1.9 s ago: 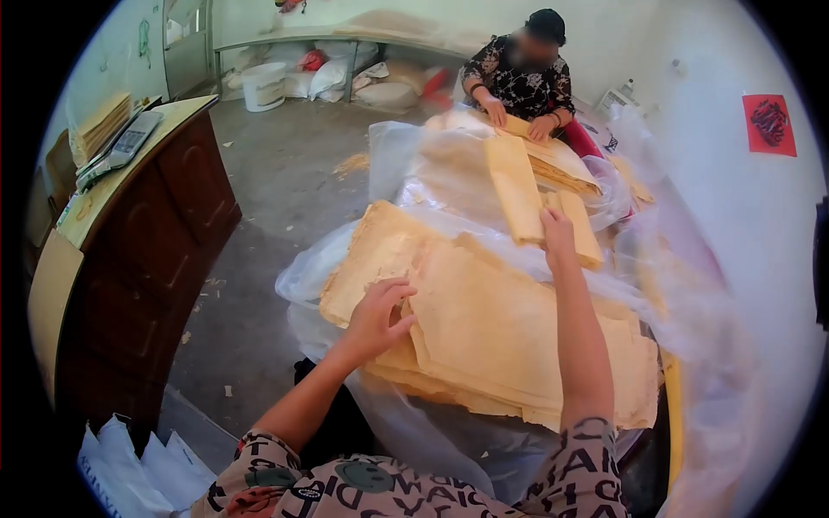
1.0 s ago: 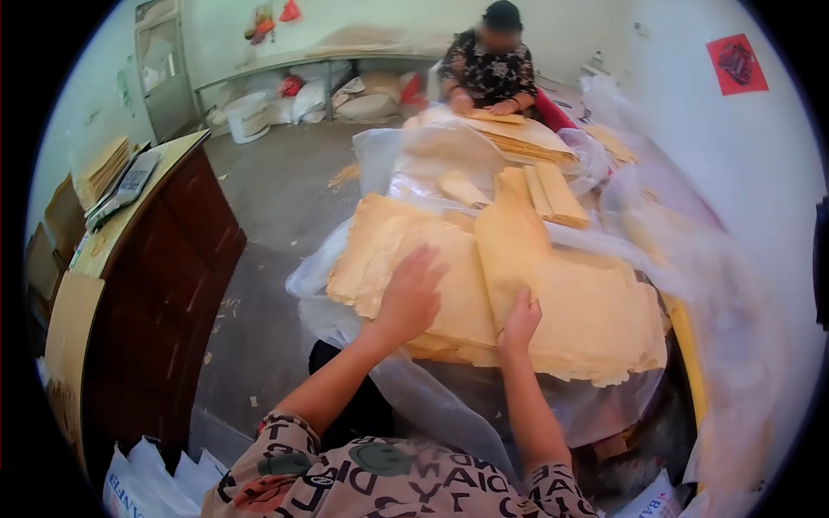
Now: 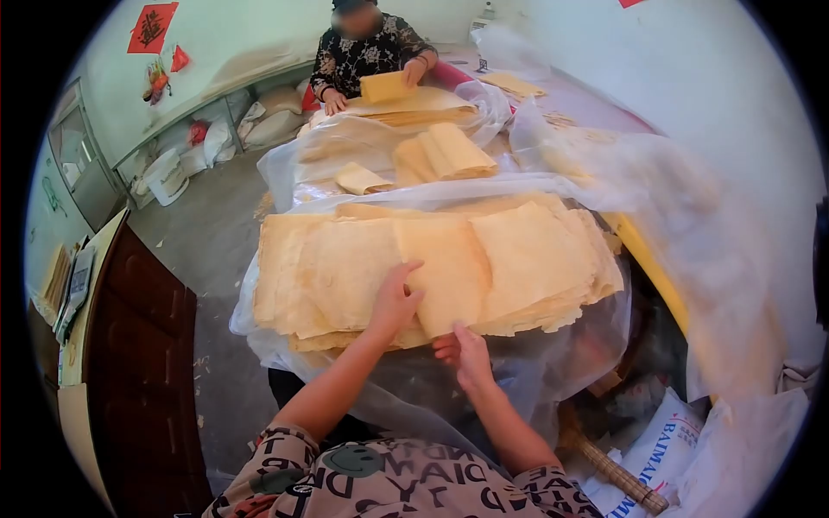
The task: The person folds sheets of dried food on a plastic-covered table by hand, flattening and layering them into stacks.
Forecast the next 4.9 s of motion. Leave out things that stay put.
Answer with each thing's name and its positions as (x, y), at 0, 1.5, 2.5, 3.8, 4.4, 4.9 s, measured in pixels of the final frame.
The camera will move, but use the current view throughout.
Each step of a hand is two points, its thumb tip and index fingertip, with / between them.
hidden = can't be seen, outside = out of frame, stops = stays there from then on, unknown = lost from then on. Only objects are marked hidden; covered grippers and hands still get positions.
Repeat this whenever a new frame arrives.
pale folded dried food sheet: (443, 272) (387, 273) (417, 269) (384, 161) (386, 163) (388, 168)
long yellow dried food sheet: hidden hidden hidden (400, 235) (400, 235) (390, 251)
left hand: (417, 290)/(413, 261) (389, 302)/(385, 280) (420, 254)/(403, 227) (369, 193)/(368, 184) (350, 209)/(355, 193) (306, 286)/(306, 266)
right hand: (459, 323)/(443, 335) (404, 331)/(411, 306) (459, 271)/(465, 271) (409, 191)/(409, 182) (389, 192)/(389, 187) (400, 205)/(397, 198)

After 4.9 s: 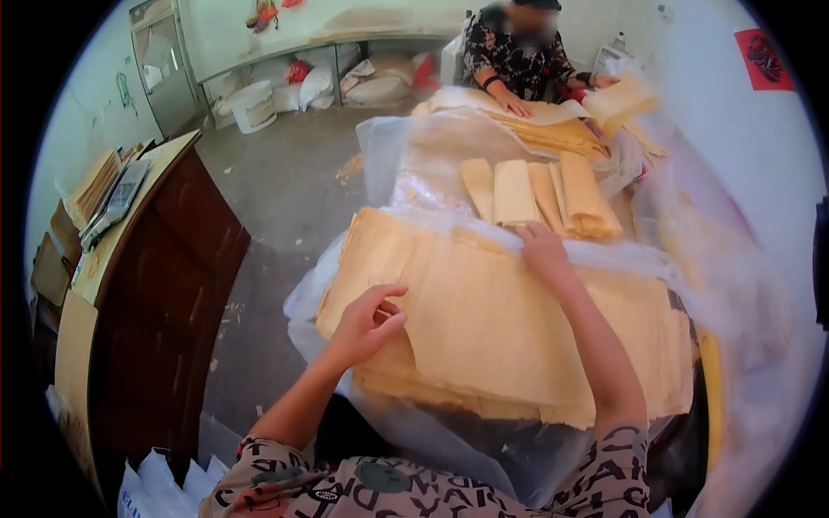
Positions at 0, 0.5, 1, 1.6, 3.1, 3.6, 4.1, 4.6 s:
long yellow dried food sheet: (518, 324) (542, 344) (542, 353) (544, 332) (560, 349) (566, 357) (564, 332) (579, 326)
left hand: (400, 321)/(405, 294) (424, 332)/(416, 272) (404, 341)/(420, 302) (456, 249)/(456, 246) (478, 334)/(470, 332) (487, 341)/(489, 344) (486, 348)/(495, 333) (535, 361)/(542, 326)
right hand: (524, 249)/(522, 238) (452, 370)/(481, 334) (466, 379)/(490, 356) (508, 375)/(532, 355) (506, 375)/(528, 357) (501, 382)/(531, 360) (506, 362)/(515, 358) (603, 328)/(604, 316)

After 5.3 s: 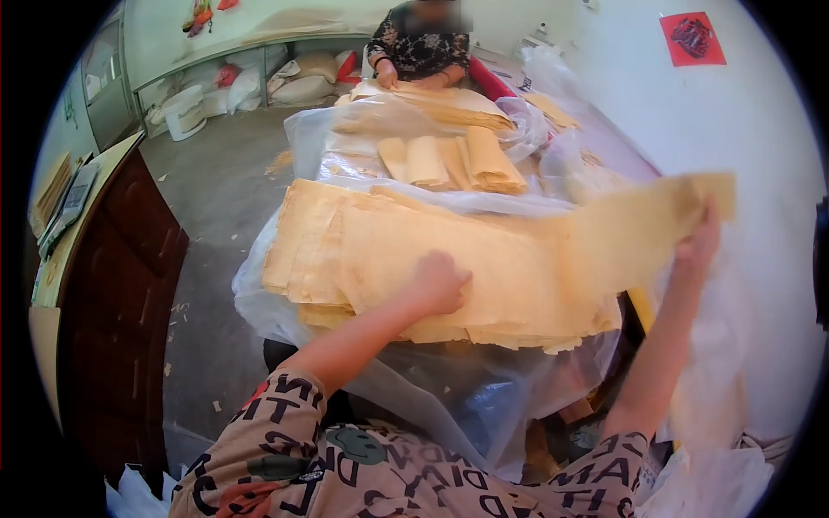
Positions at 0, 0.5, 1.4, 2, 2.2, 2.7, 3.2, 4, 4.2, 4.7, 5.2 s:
long yellow dried food sheet: (628, 236) (457, 262) (477, 282) (431, 270) (429, 267) (443, 264) (439, 268) (419, 285) (415, 272) stops
left hand: (460, 297)/(467, 275) (410, 277)/(414, 272) (443, 323)/(461, 294) (358, 259)/(359, 250) (359, 260)/(346, 225) (422, 320)/(443, 296) (428, 340)/(441, 301) (416, 339)/(429, 313) (395, 298)/(400, 291) (377, 296)/(372, 271) (382, 292)/(388, 260)
right hand: (709, 197)/(697, 186) (406, 293)/(414, 276) (507, 325)/(506, 324) (506, 319)/(499, 320) (509, 321)/(502, 319) (477, 319)/(487, 292) (452, 327)/(455, 303) (460, 305)/(460, 289) (449, 283)/(467, 248) (404, 296)/(411, 266) (398, 280)/(401, 254)

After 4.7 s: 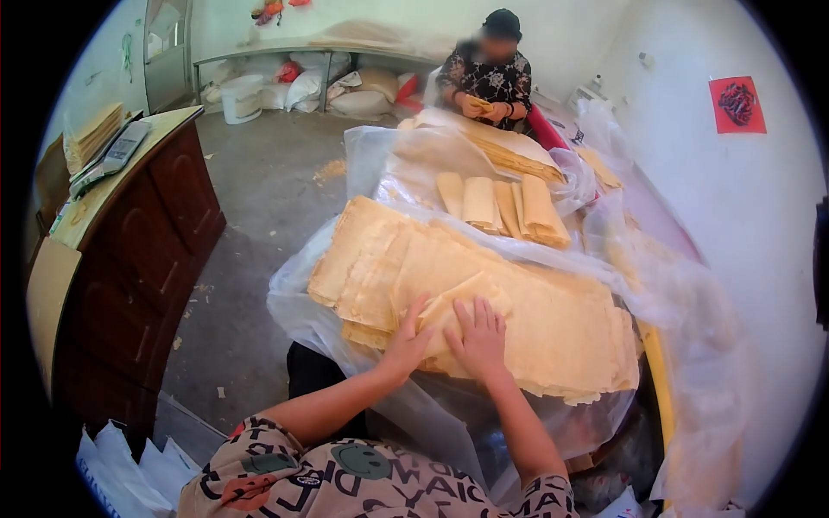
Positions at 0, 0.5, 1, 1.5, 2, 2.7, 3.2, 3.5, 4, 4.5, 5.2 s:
long yellow dried food sheet: (460, 308) (458, 311) (450, 317) (468, 288) (507, 203) stops
ragged-edged dried food sheet: hidden hidden hidden (498, 339) (494, 306) (495, 296) (492, 312) (484, 312) (483, 334) (465, 322) (437, 316)
left hand: (426, 327)/(425, 301) (434, 324)/(446, 295) (426, 310)/(432, 300) (404, 248)/(400, 235) (401, 299)/(399, 263) (447, 311)/(449, 301) (427, 276)/(453, 271) (413, 312)/(429, 307) (393, 335)/(404, 316) (363, 284)/(372, 261) (469, 377)/(472, 364)
right hand: (449, 331)/(461, 303) (445, 314)/(453, 290) (467, 301)/(460, 283) (505, 292)/(503, 295) (475, 258)/(488, 241) (532, 324)/(523, 316) (461, 361)/(466, 338) (441, 373)/(444, 345) (467, 389)/(470, 361) (522, 404)/(529, 380) (484, 385)/(496, 369)

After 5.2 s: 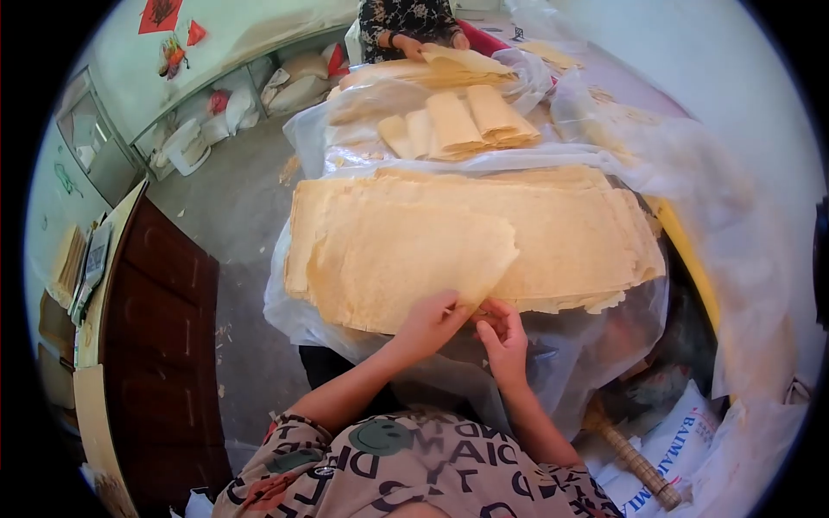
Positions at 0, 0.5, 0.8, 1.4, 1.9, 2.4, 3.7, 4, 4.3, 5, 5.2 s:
ragged-edged dried food sheet: (412, 265) (398, 265) (394, 268) (400, 268) (406, 270) (432, 273) (561, 226) (561, 256) (531, 273) (499, 356) (501, 357)
left hand: (463, 319)/(463, 304) (434, 301)/(445, 297) (435, 307)/(449, 305) (418, 294)/(429, 286) (471, 344)/(471, 303) (417, 334)/(434, 312) (435, 330)/(446, 300) (417, 321)/(425, 293) (430, 321)/(434, 291) (417, 410)/(421, 392) (411, 420)/(419, 402)
right hand: (481, 324)/(490, 301) (446, 324)/(470, 294) (444, 324)/(465, 296) (489, 305)/(494, 313) (467, 313)/(478, 292) (495, 306)/(500, 291) (634, 246)/(627, 238) (625, 278)/(618, 273) (572, 329)/(576, 317) (553, 409)/(551, 398) (585, 403)/(584, 390)

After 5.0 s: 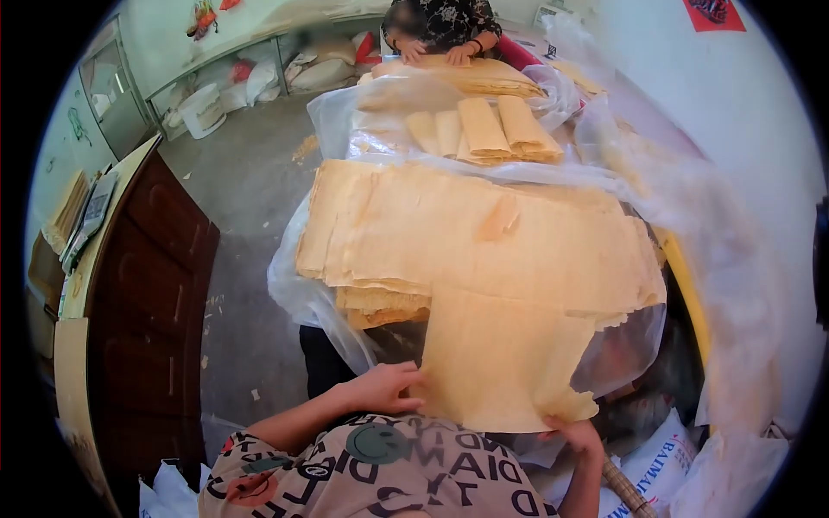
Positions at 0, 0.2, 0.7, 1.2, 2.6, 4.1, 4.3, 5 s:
patched dried food sheet: (492, 240) (492, 240) (492, 240) (492, 240) (492, 240) (522, 249) (527, 249) (543, 233)
left hand: (420, 405)/(425, 387) (412, 414)/(421, 397) (457, 363)/(464, 349) (445, 386)/(454, 383) (379, 194)/(378, 183) (524, 299)/(539, 272) (519, 295)/(535, 269) (584, 243)/(582, 235)
right hand: (548, 417)/(546, 407) (579, 415)/(578, 403) (481, 391)/(497, 354) (466, 416)/(472, 390) (394, 280)/(412, 242) (611, 318)/(607, 316) (616, 312)/(613, 313) (596, 261)/(595, 266)

